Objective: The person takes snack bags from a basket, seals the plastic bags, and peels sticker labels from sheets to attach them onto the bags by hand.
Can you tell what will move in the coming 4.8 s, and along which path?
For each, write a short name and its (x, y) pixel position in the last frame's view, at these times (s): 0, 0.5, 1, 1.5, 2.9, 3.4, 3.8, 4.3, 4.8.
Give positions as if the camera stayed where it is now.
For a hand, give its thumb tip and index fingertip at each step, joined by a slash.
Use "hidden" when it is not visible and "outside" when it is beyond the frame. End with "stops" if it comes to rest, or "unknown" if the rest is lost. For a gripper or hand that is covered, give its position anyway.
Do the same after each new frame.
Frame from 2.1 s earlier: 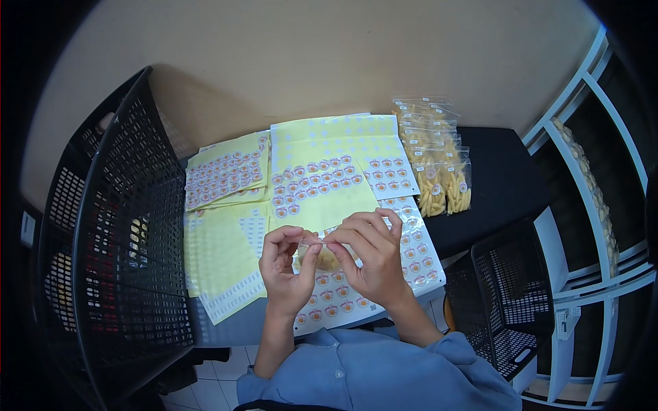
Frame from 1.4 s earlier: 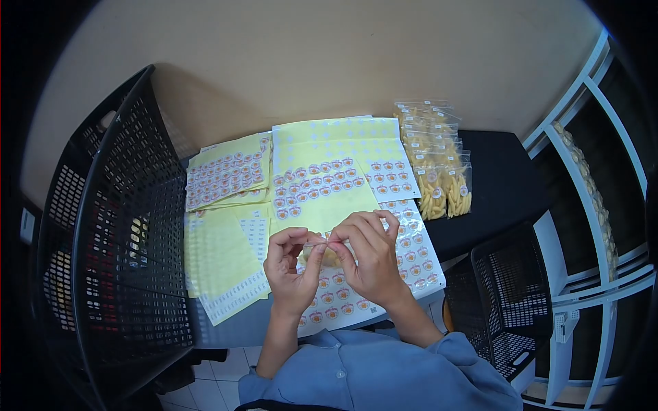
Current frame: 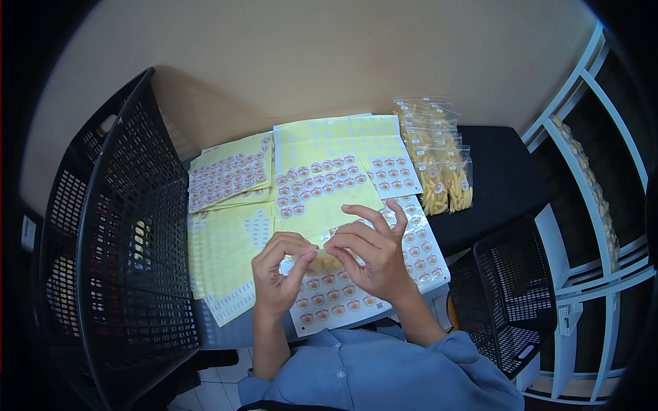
clear zip bag of yellow snack sticks: (322, 262) (309, 263) (296, 266) (251, 211) (269, 200) (275, 202) (275, 201) (275, 202) (281, 200)
left hand: (314, 252)/(310, 252) (284, 252)/(284, 252) (283, 264)/(286, 249) (246, 201)/(260, 196) (256, 197)/(270, 190) stops
right hand: (332, 250)/(336, 249) (334, 254)/(341, 251) (326, 241)/(323, 221) (305, 206)/(289, 197) (293, 205)/(293, 203) (300, 207)/(299, 203) (306, 206)/(302, 203) (309, 206)/(307, 203) (308, 200)/(309, 197)

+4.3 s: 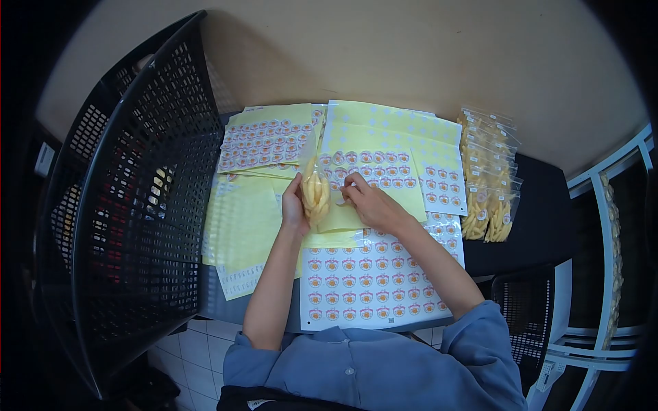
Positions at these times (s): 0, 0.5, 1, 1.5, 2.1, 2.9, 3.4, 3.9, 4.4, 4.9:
clear zip bag of yellow snack sticks: (315, 185) (321, 184) (328, 183) (308, 181) (300, 184) (299, 184) (302, 184) (304, 184) (305, 183) (309, 188)
round pink and orange logo sticker: (339, 195) (343, 189) (355, 177) (341, 186) (324, 195) (319, 198) (320, 195) (322, 191) (323, 192) (320, 200)
right hand: (351, 199)/(349, 195) (352, 194)/(353, 190) (364, 171)/(362, 172) (345, 184)/(345, 190) (323, 202)/(328, 191) (327, 199)/(332, 194) (322, 197)/(332, 198) (322, 193)/(331, 197) (323, 194)/(332, 198) (324, 205)/(341, 194)

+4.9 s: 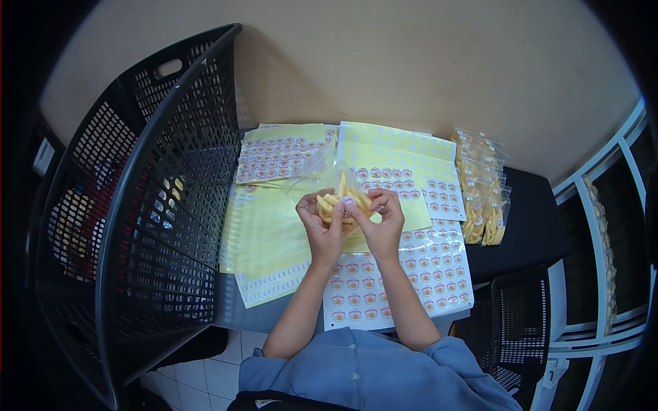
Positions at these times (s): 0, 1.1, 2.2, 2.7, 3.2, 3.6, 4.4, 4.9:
clear zip bag of yellow snack sticks: (337, 193) (346, 197) (263, 219) (244, 284) (209, 331) (211, 329) (253, 304) (320, 262)
round pink and orange logo sticker: (347, 204) (354, 211) (251, 229) hidden hidden hidden (250, 319) (338, 275)
small white date label: hidden hidden hidden hidden hidden hidden (252, 246) (336, 236)
left hand: (339, 204)/(318, 193) (354, 213)/(332, 187) (258, 235)/(250, 197) (229, 288)/(244, 260) (205, 331)/(219, 305) (206, 349)/(214, 302) (242, 332)/(242, 281) (339, 274)/(311, 237)
right hand: (351, 208)/(366, 199) (361, 210)/(380, 188) (340, 226)/(344, 204) (311, 276)/(303, 250) (311, 276)/(302, 250) (245, 284)/(240, 258) (254, 248)/(256, 246) (340, 237)/(340, 234)

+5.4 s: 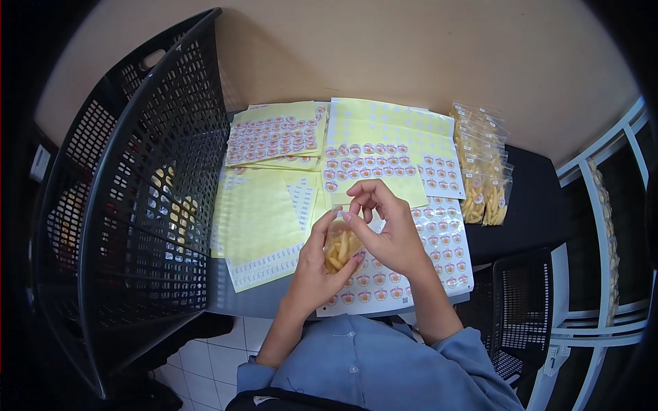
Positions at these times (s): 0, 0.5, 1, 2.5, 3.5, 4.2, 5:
clear zip bag of yellow snack sticks: (342, 244) (358, 250) (390, 258) (496, 212) hidden hidden hidden
clear zip bag of yellow snack sticks: hidden hidden hidden hidden hidden (163, 235) (60, 228)
small white date label: (341, 215) (352, 222) (391, 231) (514, 191) hidden hidden hidden
left hand: (360, 257)/(337, 211) (371, 269)/(351, 222) (401, 280)/(392, 229) unknown
right hand: (349, 216)/(352, 194) (357, 229)/(370, 203) (396, 234)/(418, 206) (499, 232)/(511, 219) (289, 111)/(292, 104) (153, 222)/(146, 231) (62, 207)/(65, 196)

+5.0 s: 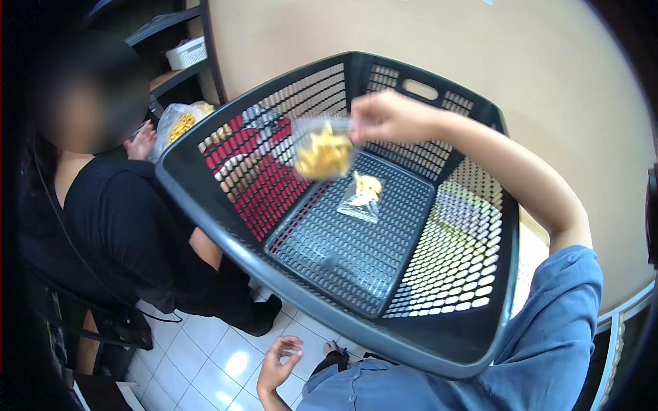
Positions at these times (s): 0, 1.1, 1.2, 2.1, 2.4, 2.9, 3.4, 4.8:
clear zip bag of yellow snack sticks: (323, 148) (539, 307) (537, 312) (529, 306) (526, 304) (528, 305) (530, 307) (522, 297)
left hand: (296, 349)/(291, 340) (538, 296)/(537, 294) (538, 297)/(536, 294) (530, 292)/(532, 274) (527, 289)/(527, 270) (529, 290)/(523, 254) (530, 292)/(524, 262) (518, 285)/(518, 280)
right hand: (355, 138)/(362, 132) (554, 295)/(552, 291) (552, 296)/(550, 291) (532, 295)/(534, 291) (530, 290)/(531, 287) (532, 291)/(534, 289) (537, 294)/(536, 292) (542, 292)/(535, 289)

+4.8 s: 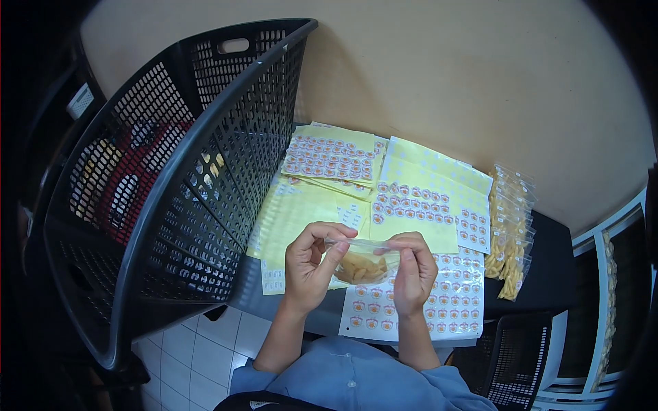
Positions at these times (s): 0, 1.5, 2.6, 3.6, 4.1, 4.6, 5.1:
clear zip bag of yellow snack sticks: (361, 263) (362, 295) (256, 330) (405, 276) (405, 271) (394, 269) (374, 257)
small white date label: hidden hidden hidden (449, 252) (454, 256) (397, 245) (378, 245)
left hand: (345, 244)/(344, 236) (359, 283)/(359, 281) (240, 288)/(251, 303) (400, 254)/(406, 245) (400, 251)/(404, 243) (392, 251)/(395, 241) (379, 258)/(381, 237)
right hand: (408, 249)/(395, 243) (375, 291)/(377, 285) (266, 267)/(265, 262) (456, 260)/(480, 248) (460, 258)/(472, 257) (411, 251)/(407, 242) (384, 244)/(404, 211)

